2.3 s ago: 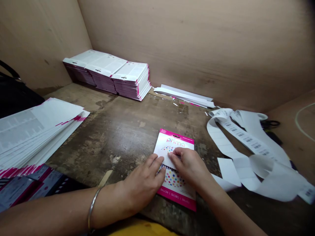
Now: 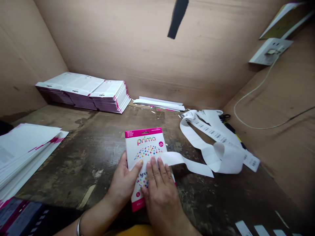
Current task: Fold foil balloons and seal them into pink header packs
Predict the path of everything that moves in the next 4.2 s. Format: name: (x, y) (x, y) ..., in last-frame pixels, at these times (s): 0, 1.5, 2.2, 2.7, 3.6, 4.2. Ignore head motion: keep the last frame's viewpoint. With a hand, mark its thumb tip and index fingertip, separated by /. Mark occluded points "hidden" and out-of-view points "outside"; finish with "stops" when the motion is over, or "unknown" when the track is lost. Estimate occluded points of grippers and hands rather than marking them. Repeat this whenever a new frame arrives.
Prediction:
bundle of pink and white balloon packs: (147, 168) (161, 175) (161, 174) stops
white paper strip: (175, 159) (145, 161) (160, 167) (155, 166) (157, 167) (156, 165)
left hand: (145, 158)/(137, 149) (140, 160)/(140, 166) (147, 168)/(147, 171) (147, 163)/(149, 163) (148, 167)/(148, 166) (150, 171)/(151, 169)
right hand: (144, 185)/(146, 166) (172, 171)/(167, 165) (171, 169)/(165, 167) (152, 194)/(154, 169) (160, 198)/(157, 173) (152, 197)/(151, 170)

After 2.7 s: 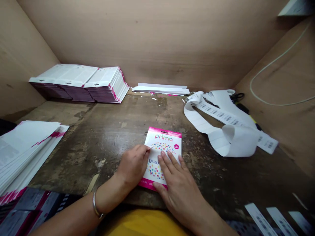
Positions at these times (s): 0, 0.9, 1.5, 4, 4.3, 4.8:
white barcode sticker: (259, 220) (259, 220) (259, 220) hidden (159, 154) (155, 155)
left hand: (148, 152)/(150, 152) (149, 155)/(150, 154) (151, 159)/(152, 157) (153, 173)/(155, 160) stops
right hand: (154, 182)/(156, 157) (162, 185)/(158, 161) (154, 185)/(153, 159) unknown

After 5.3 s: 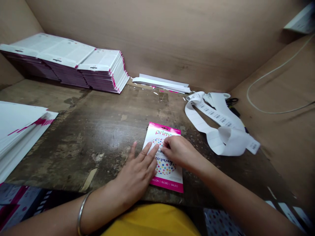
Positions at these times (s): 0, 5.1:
left hand: (156, 170)/(159, 159) (113, 63)/(110, 59)

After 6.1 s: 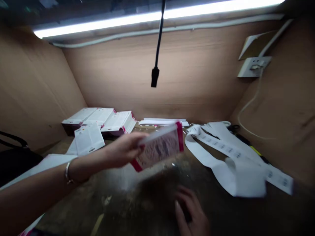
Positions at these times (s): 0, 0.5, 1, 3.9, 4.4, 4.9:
bundle of pink and white balloon packs: (157, 147) (162, 176) (169, 184) (161, 192) stops
white paper strip: hidden hidden hidden (165, 122) (162, 121) (177, 162)
left hand: (142, 145)/(153, 138) (148, 176)/(152, 159) (148, 204)/(153, 192) (152, 123)/(151, 122) (159, 124)/(158, 123) (149, 154)/(146, 145)

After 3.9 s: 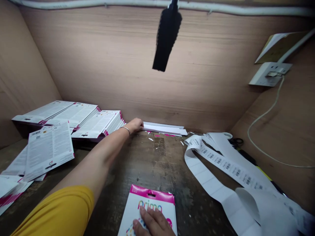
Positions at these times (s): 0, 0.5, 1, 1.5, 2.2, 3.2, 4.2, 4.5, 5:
bundle of pink and white balloon packs: (149, 220) (149, 220) (149, 220) (149, 220) (149, 220) (149, 220) outside outside outside
white paper strip: (160, 128) (158, 129) (183, 214) outside outside outside outside outside outside
left hand: (144, 129)/(144, 126) (153, 131)/(152, 130) (135, 208)/(132, 174) outside outside outside outside/(147, 222) outside/(146, 224) outside/(131, 219)

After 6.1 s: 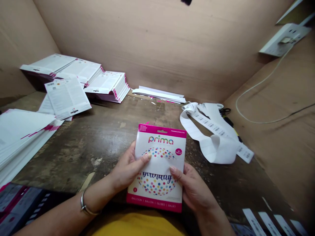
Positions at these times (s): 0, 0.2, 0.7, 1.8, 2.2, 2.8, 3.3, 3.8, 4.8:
bundle of pink and white balloon packs: (157, 167) (166, 160) (161, 165) (155, 166) (156, 162) stops
white paper strip: (158, 165) (165, 154) (147, 148) (153, 157) (148, 154) (140, 148) (149, 154) (150, 154) (154, 157)
left hand: (153, 152)/(149, 141) (138, 143)/(145, 149) (141, 148)/(143, 146) (144, 157)/(145, 159) (145, 152)/(148, 152) (140, 146)/(138, 147) (145, 155)/(147, 155) (144, 161)/(146, 160) (141, 174)/(150, 164)
right hand: (171, 167)/(163, 158) (179, 160)/(170, 152) (172, 160)/(167, 155) (167, 177)/(162, 160) (145, 182)/(149, 158) (144, 181)/(146, 157) (141, 179)/(146, 156) (141, 180)/(147, 157) outside

